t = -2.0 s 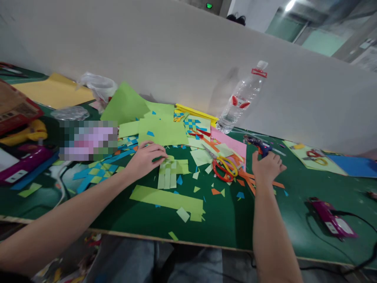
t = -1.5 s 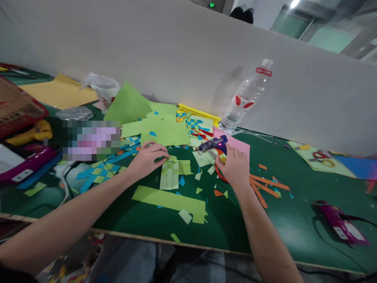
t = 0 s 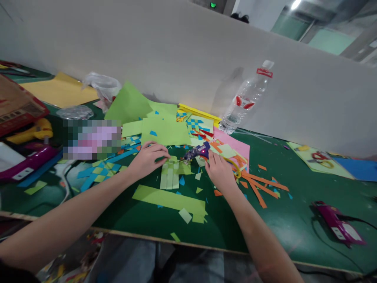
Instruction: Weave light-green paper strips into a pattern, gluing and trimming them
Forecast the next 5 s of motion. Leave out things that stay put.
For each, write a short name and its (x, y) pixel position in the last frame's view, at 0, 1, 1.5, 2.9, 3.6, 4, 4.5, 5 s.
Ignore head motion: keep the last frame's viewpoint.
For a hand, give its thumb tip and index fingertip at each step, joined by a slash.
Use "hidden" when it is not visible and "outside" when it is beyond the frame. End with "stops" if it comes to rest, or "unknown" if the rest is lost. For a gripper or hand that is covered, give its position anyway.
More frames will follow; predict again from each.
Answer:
blue hot glue gun: (200, 152) (201, 152) (207, 149) (256, 153) (258, 159) stops
red and yellow scissors: (234, 170) (234, 170) (234, 170) (234, 170) (222, 165) (224, 154) (206, 161) (201, 166)
left hand: (166, 157)/(169, 159) (166, 157)/(169, 160) (166, 157)/(169, 159) (167, 157)/(173, 150) (167, 160)/(169, 158) (170, 164)/(170, 161) stops
right hand: (206, 161)/(208, 151) (207, 161)/(208, 151) (214, 159)/(216, 147) (255, 153)/(257, 148) (221, 167)/(226, 167) (223, 159)/(228, 155) (209, 167)/(210, 157) (205, 172)/(204, 164)

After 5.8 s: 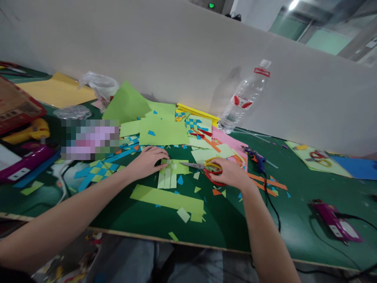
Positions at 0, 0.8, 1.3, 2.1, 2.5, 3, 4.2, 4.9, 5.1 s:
red and yellow scissors: (206, 168) (204, 166) (200, 167) (201, 166) (204, 167) (204, 167) (225, 160) (222, 157) (224, 157)
right hand: (212, 174)/(210, 165) (210, 173)/(208, 165) (206, 174)/(205, 166) (207, 173)/(207, 164) (209, 174)/(208, 165) (209, 175)/(208, 165) (226, 159)/(234, 160) (219, 158)/(222, 151) (225, 157)/(228, 152)

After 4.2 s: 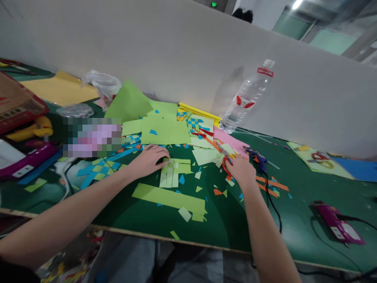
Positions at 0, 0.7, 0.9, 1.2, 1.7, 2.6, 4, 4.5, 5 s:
left hand: (168, 162)/(168, 160) (171, 165)/(170, 158) (171, 169)/(170, 160) (169, 163)/(169, 156) (168, 163)/(168, 153) (168, 155)/(166, 147) (171, 157)/(175, 154) (171, 159)/(175, 155) (173, 160)/(176, 156)
right hand: (227, 159)/(236, 160) (221, 158)/(224, 151) (226, 157)/(229, 153) (228, 159)/(234, 158) (228, 159)/(234, 158) (230, 155)/(238, 151) (192, 158)/(193, 153) (191, 159)/(193, 156) (192, 159)/(192, 157)

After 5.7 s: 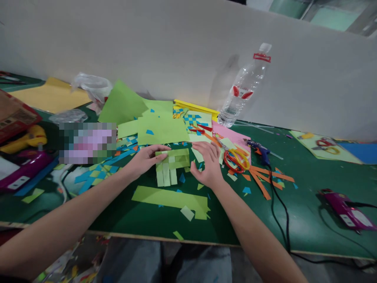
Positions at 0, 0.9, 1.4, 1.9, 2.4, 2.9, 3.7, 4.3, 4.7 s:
woven light-green paper strips: (169, 164) (168, 166) (176, 156) (174, 161) (173, 160) (173, 160) (172, 160) (174, 157) (175, 164)
left hand: (168, 154)/(170, 151) (167, 152)/(170, 153) (166, 151)/(170, 154) (169, 161)/(168, 162) (169, 159)/(168, 160) (171, 160)/(172, 156) (170, 161)/(171, 160) (172, 158)/(172, 156) (175, 166)/(174, 166)
right hand: (193, 162)/(190, 148) (186, 166)/(181, 166) (190, 159)/(188, 162) (188, 161)/(187, 165) (187, 159)/(185, 161) (186, 160)/(184, 161) (185, 161)/(183, 163) (185, 161)/(187, 145) (183, 165)/(180, 165)

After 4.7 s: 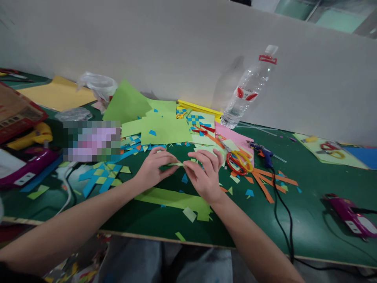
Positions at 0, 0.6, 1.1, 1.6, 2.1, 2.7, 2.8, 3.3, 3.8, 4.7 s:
woven light-green paper strips: (178, 164) (177, 161) (177, 161) (177, 162) (178, 160) (178, 160) (178, 161) (177, 161) (178, 162) (174, 158)
left hand: (178, 166)/(178, 166) (176, 162)/(174, 163) (176, 162)/(174, 162) (178, 165)/(176, 165) (177, 163)/(178, 160) (178, 166)/(181, 161) (178, 167)/(180, 164) (178, 164)/(176, 164) (177, 162)/(176, 163) (174, 154)/(173, 150)
right hand: (187, 165)/(184, 166) (184, 169)/(178, 168) (185, 170)/(178, 168) (188, 165)/(182, 161) (188, 164)/(188, 150) (184, 164)/(185, 158) (183, 164)/(184, 158) (187, 162)/(187, 163) (188, 161)/(190, 164) (193, 155)/(199, 143)

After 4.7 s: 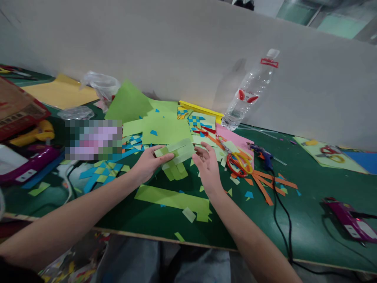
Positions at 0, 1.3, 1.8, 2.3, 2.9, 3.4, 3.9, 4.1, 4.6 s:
woven light-green paper strips: (175, 158) (165, 143) (163, 142) (162, 141) (173, 155) (178, 172) (176, 172) (176, 173) (174, 165)
left hand: (175, 154)/(173, 150) (160, 142)/(159, 137) (160, 141)/(159, 137) (159, 140)/(157, 136) (173, 153)/(171, 148) (180, 170)/(178, 168) (179, 170)/(177, 168) (179, 169)/(178, 168) (179, 162)/(178, 156)
right hand: (194, 156)/(200, 143) (198, 156)/(209, 168) (197, 157)/(205, 167) (200, 153)/(203, 168) (195, 154)/(194, 149) (187, 162)/(186, 165) (184, 164)/(184, 167) (184, 164)/(185, 168) (185, 163)/(187, 170)

